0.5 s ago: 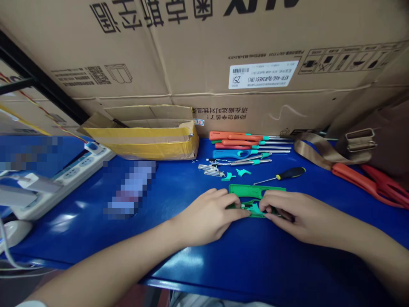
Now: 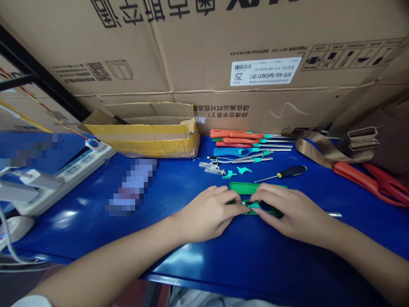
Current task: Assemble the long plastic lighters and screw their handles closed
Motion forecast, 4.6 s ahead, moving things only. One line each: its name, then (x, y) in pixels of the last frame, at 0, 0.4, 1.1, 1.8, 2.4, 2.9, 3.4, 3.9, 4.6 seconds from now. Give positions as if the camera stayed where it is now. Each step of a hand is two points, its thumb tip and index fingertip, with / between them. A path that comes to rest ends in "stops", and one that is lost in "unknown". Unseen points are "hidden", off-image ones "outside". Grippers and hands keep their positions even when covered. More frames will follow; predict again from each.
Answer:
green long lighter body with metal nozzle: (252, 208) (249, 208) (249, 208) (249, 206) (243, 203) (248, 203) (250, 202) (254, 203) (255, 205)
left hand: (237, 214)/(250, 211) (238, 213)/(247, 212) (238, 212)/(242, 210) (235, 207)/(239, 205) (236, 208)/(240, 202) (237, 207)/(239, 199) (237, 204)/(240, 202) (240, 210)/(247, 200) (243, 211)/(252, 201)
right hand: (258, 208)/(252, 205) (259, 214)/(249, 210) (265, 225)/(246, 213) (268, 208)/(254, 206) (260, 221)/(246, 207) (264, 203)/(252, 196) (271, 205)/(272, 210) (272, 196)/(269, 195) (272, 197)/(266, 193)

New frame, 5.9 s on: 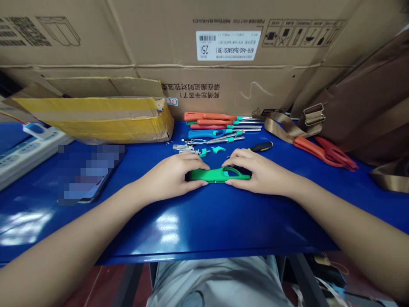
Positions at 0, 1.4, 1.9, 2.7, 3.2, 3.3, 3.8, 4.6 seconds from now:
left hand: (206, 182)/(211, 173) (205, 183)/(210, 173) (205, 181)/(209, 173) (204, 182)/(208, 172) (212, 181)/(209, 176) (213, 181)/(210, 177) (209, 177)/(207, 175) (215, 190)/(216, 184)
right hand: (228, 182)/(223, 171) (228, 183)/(224, 172) (228, 182)/(223, 171) (227, 183)/(224, 172) (231, 180)/(226, 176) (230, 181)/(228, 178) (236, 176)/(239, 177) (228, 186)/(228, 188)

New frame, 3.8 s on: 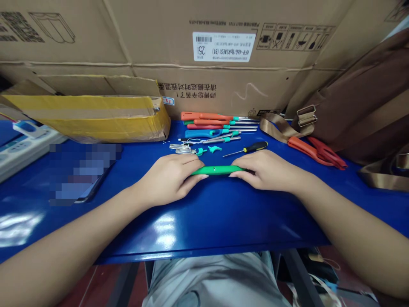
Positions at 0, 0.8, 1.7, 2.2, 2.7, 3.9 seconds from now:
green long lighter body with metal nozzle: (216, 172) (216, 181) (222, 174) (219, 174) (220, 179) (226, 182)
green plastic handle cover: (216, 169) (215, 179) (220, 173) (217, 173) (219, 177) (224, 181)
black and yellow screwdriver: (249, 148) (249, 148) (249, 148) (246, 150) (239, 139) (224, 138)
left hand: (205, 176)/(203, 174) (211, 188)/(212, 182) (208, 180)/(209, 174) (204, 186)/(206, 174) (206, 185)/(210, 174) (210, 190)/(212, 180)
right hand: (231, 175)/(235, 176) (223, 184)/(224, 187) (240, 170)/(239, 169) (248, 158)/(244, 155) (243, 145)/(242, 142) (234, 123)/(240, 134)

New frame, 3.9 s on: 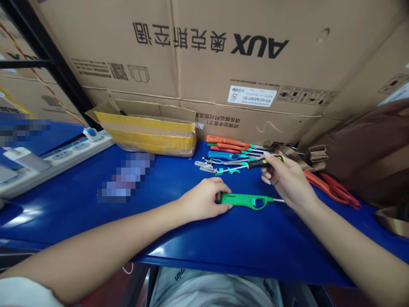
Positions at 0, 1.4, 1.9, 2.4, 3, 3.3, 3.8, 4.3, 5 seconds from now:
black and yellow screwdriver: (254, 164) (269, 176) (270, 177) (272, 177) (270, 178) (271, 179) (276, 178) (264, 181) (260, 188)
left hand: (231, 207)/(232, 198) (237, 191)/(235, 193) (232, 184)/(234, 181) (234, 195)/(239, 183) (233, 197)/(240, 182) (234, 197)/(241, 183) (233, 207)/(241, 191) (240, 219)/(241, 201) (240, 221)/(242, 204)
right hand: (261, 153)/(263, 162) (277, 156)/(271, 170) (277, 156)/(273, 170) (283, 156)/(277, 170) (278, 157)/(275, 171) (280, 161)/(277, 172) (289, 154)/(281, 164) (261, 159)/(263, 164) (255, 175)/(259, 176)

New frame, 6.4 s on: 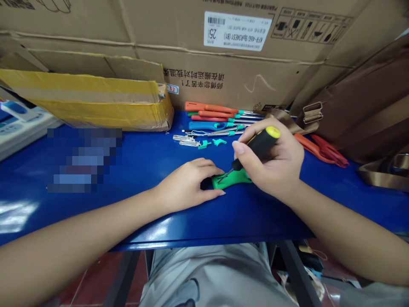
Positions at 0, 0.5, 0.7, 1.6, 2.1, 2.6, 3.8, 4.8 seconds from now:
black and yellow screwdriver: (245, 157) (241, 156) (239, 155) (251, 168) (248, 164) (244, 158) (242, 161) (247, 161)
right hand: (233, 144)/(242, 146) (237, 155)/(235, 126) (238, 155)/(233, 124) (241, 169)/(232, 149) (262, 163)/(239, 132) (260, 153)/(237, 127) (256, 161)/(238, 127) (254, 161)/(236, 127)

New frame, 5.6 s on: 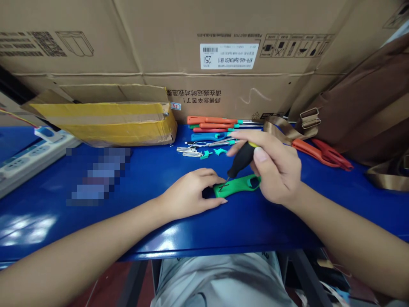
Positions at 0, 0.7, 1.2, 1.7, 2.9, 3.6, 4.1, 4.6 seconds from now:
right hand: (247, 156)/(231, 139) (230, 166)/(231, 148) (240, 160)/(225, 143) (237, 159)/(221, 133) (240, 162)/(226, 146) (231, 174)/(219, 155) (237, 171)/(219, 149) (240, 166)/(223, 141)

